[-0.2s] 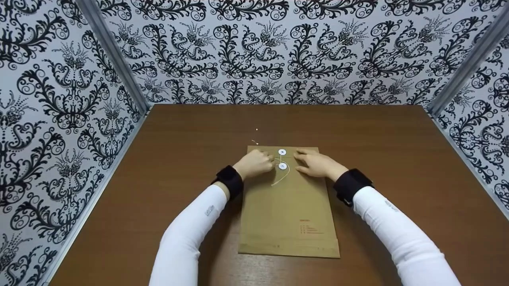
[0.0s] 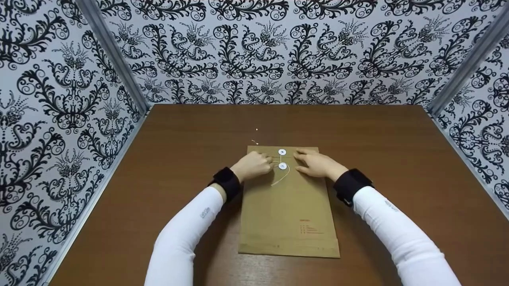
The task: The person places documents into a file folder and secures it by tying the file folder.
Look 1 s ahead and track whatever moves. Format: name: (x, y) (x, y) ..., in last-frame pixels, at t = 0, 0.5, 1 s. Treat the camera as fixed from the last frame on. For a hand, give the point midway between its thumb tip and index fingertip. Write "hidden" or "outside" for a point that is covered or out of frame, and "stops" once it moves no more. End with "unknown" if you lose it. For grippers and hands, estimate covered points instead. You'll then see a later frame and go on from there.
left hand: (271, 167) (267, 174) (269, 183)

